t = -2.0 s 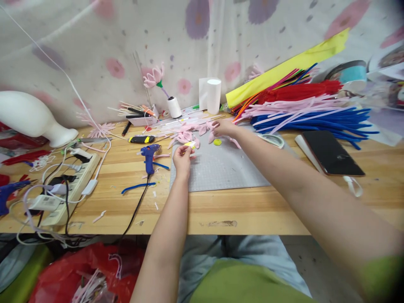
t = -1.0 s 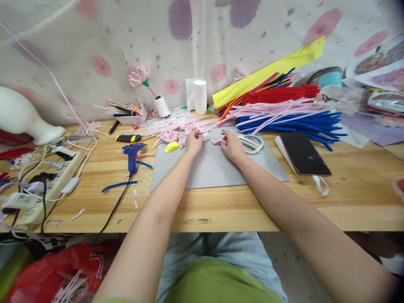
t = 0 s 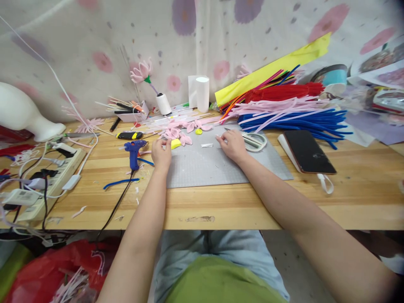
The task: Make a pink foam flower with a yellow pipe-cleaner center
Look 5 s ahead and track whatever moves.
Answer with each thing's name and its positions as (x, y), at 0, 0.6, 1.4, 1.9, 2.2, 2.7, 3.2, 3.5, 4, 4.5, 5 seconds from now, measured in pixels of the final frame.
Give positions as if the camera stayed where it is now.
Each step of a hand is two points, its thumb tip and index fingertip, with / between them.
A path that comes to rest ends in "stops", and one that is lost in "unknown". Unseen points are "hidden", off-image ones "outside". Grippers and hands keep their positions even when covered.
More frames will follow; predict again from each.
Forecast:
white-handled scissors: (252, 141) (252, 141) (242, 137) (239, 122) (196, 142) (192, 138) (194, 140) (194, 138) (192, 136) (192, 138) (191, 142)
folded yellow tape piece: (175, 144) (174, 144) (171, 146) (169, 149) (180, 151) (186, 153) (185, 154) (185, 153) (182, 155) stops
left hand: (170, 141)/(170, 145) (175, 147)/(173, 140) (174, 149)/(167, 140) (172, 148)/(164, 140) (183, 151)/(175, 141) (186, 150)/(181, 146) (180, 150)/(180, 149) (181, 147)/(179, 145) (174, 147)/(174, 145) (172, 145)/(177, 144) (183, 150)/(182, 145)
right hand: (217, 137)/(220, 142) (219, 139)/(218, 138) (245, 141)/(247, 134) (235, 125)/(242, 124) (191, 143)/(199, 138) (186, 148)/(193, 134) (190, 147)/(195, 135) (189, 146)/(195, 133) (188, 147)/(195, 136) stops

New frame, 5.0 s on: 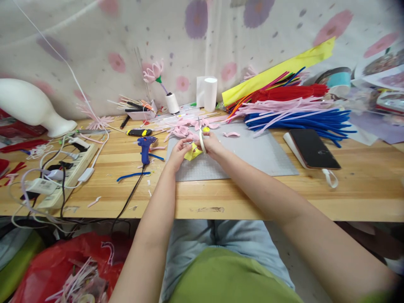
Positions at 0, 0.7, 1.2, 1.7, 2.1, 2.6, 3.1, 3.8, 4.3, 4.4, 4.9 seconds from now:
white-handled scissors: (201, 137) (197, 142) (215, 145) (218, 150) (219, 146) (221, 147) (221, 145) (224, 144) (217, 131) (210, 133) (211, 133)
folded yellow tape piece: (193, 152) (192, 152) (189, 150) (191, 147) (194, 147) (197, 153) (195, 152) (196, 150) (189, 138) (190, 137) (186, 143)
left hand: (193, 145)/(192, 141) (189, 150)/(188, 146) (184, 141)/(184, 140) (195, 129)/(191, 130) (198, 123)/(199, 129) (200, 147)/(197, 141) (203, 145)/(198, 144) (203, 144)/(198, 146) (194, 132)/(193, 135) (195, 131)/(194, 134) (183, 135)/(186, 138)
right hand: (194, 143)/(201, 134) (191, 146)/(197, 138) (215, 156)/(222, 144) (219, 161)/(218, 155) (218, 153)/(217, 154) (225, 145)/(218, 155) (228, 142)/(220, 155) (229, 140)/(221, 154) (211, 143)/(212, 139) (202, 149)/(206, 140) (204, 146)/(210, 139)

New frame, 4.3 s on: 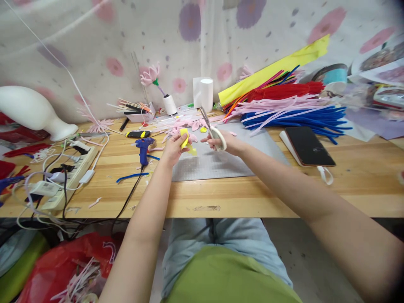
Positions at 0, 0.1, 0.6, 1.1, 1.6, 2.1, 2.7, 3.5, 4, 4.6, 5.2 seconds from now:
white-handled scissors: (212, 131) (205, 133) (207, 133) (231, 130) (222, 132) (217, 144) (212, 150) (211, 148) (212, 147) (210, 140) (215, 147)
folded yellow tape piece: (184, 139) (186, 138) (183, 144) (168, 139) (165, 147) stops
thin yellow tape strip: (193, 151) (195, 152) (198, 148) (219, 142) (210, 147) (186, 149) (183, 143) (186, 146) (189, 149) (177, 143) (181, 146)
left hand: (190, 133)/(189, 136) (190, 131)/(190, 134) (180, 136)/(184, 139) (170, 146)/(166, 141) (212, 139)/(210, 142) (191, 144)/(187, 145) (185, 142)/(182, 143) (191, 146)/(187, 144) (194, 150)/(189, 151) (181, 141)/(179, 143) (183, 145)/(180, 143)
right hand: (206, 143)/(208, 139) (198, 149)/(203, 140) (200, 146)/(206, 139) (222, 139)/(226, 134) (214, 142)/(216, 139) (222, 141)/(214, 152) (216, 143)/(214, 153) (217, 139)/(211, 154) (218, 137)/(212, 155) (208, 140)/(209, 147) (215, 143)/(214, 159)

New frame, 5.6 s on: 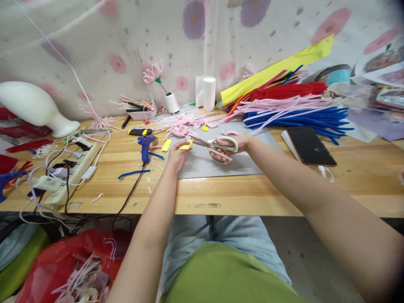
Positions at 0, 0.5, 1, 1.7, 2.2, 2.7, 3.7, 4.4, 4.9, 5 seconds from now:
white-handled scissors: (215, 146) (215, 145) (218, 146) (217, 145) (213, 147) (204, 147) (216, 136) (230, 134) stops
thin yellow tape strip: (186, 146) (190, 148) (193, 147) (192, 149) (183, 144) (180, 145) (183, 149) (179, 152) stops
left hand: (190, 147)/(187, 144) (193, 150)/(192, 147) (194, 150)/(193, 146) (191, 141)/(189, 148) (181, 140)/(173, 144) (178, 140)/(173, 144) (180, 141)/(178, 140) (198, 150)/(195, 148) (201, 146)/(200, 143) (201, 144)/(198, 142)
right hand: (212, 140)/(213, 157) (215, 140)/(214, 155) (221, 141)/(217, 156) (216, 144)/(215, 153) (212, 149)/(214, 157) (200, 151)/(205, 157) (211, 141)/(218, 143) (226, 139)/(232, 139) stops

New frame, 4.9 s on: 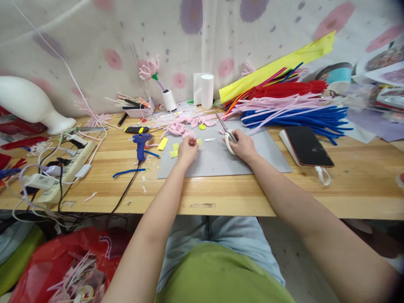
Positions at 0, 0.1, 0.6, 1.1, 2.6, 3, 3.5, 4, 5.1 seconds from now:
white-handled scissors: (227, 133) (226, 133) (215, 148) (214, 149) (220, 152) (220, 152) (219, 150) (218, 133) (220, 136)
small yellow tape cutout: (199, 141) (198, 140) (191, 137) (195, 140) (195, 143) (195, 143) (196, 145) (202, 149) (208, 149)
left hand: (198, 145)/(196, 142) (198, 143)/(195, 141) (192, 141)/(188, 141) (198, 142)/(194, 143) (197, 143)/(189, 137) (197, 144)/(189, 137) (197, 145)/(189, 137) (203, 151)/(198, 139) (171, 144)/(171, 142)
right hand: (223, 138)/(229, 138) (220, 139)/(227, 138) (213, 155)/(219, 150) (211, 156)/(219, 153) (214, 157)/(222, 154) (213, 157)/(222, 154) (214, 156)/(225, 153) (207, 143)/(214, 141) (217, 144)/(221, 139)

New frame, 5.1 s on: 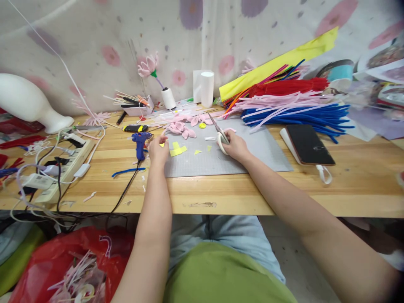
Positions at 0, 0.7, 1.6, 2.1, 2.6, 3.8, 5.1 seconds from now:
white-handled scissors: (220, 135) (221, 136) (207, 144) (206, 143) (206, 143) (201, 146) (215, 142)
thin yellow tape strip: (178, 149) (178, 141) (183, 139) (183, 144) (180, 143) (182, 139) (181, 150)
left hand: (171, 142)/(171, 140) (174, 137)/(169, 141) (182, 141)/(175, 144) (183, 142)/(176, 144) (178, 140)/(173, 143) (179, 136)/(174, 143) (179, 146)/(177, 138)
right hand: (218, 142)/(221, 138) (217, 143)/(223, 139) (199, 147)/(210, 154) (197, 146)/(208, 150) (197, 150)/(206, 151) (191, 148)/(203, 154) (209, 149)/(220, 148)

